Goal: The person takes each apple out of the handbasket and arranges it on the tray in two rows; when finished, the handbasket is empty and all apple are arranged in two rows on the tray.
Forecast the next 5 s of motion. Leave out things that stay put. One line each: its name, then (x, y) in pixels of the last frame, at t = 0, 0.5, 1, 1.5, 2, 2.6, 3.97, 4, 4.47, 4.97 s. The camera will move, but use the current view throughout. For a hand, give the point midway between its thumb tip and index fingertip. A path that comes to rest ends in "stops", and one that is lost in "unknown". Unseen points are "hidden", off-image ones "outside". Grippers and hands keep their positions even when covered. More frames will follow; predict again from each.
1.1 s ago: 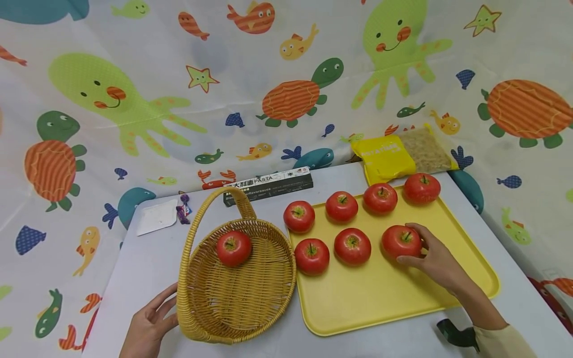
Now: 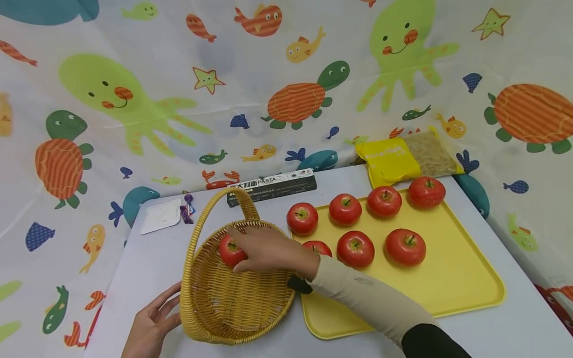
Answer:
red apple: (235, 251) (227, 257) (222, 263) (217, 257) (222, 260) (311, 218) (451, 231) stops
right hand: (226, 250) (219, 257) (212, 266) (208, 261) (213, 262) (303, 219) (452, 225) (451, 225) (452, 226) (467, 208)

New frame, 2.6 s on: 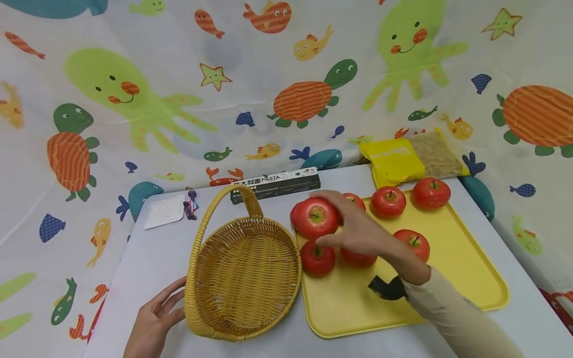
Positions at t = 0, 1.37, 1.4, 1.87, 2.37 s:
red apple: (316, 218) (456, 233) stops
right hand: (308, 219) (456, 227) (456, 227) (457, 228) (472, 211)

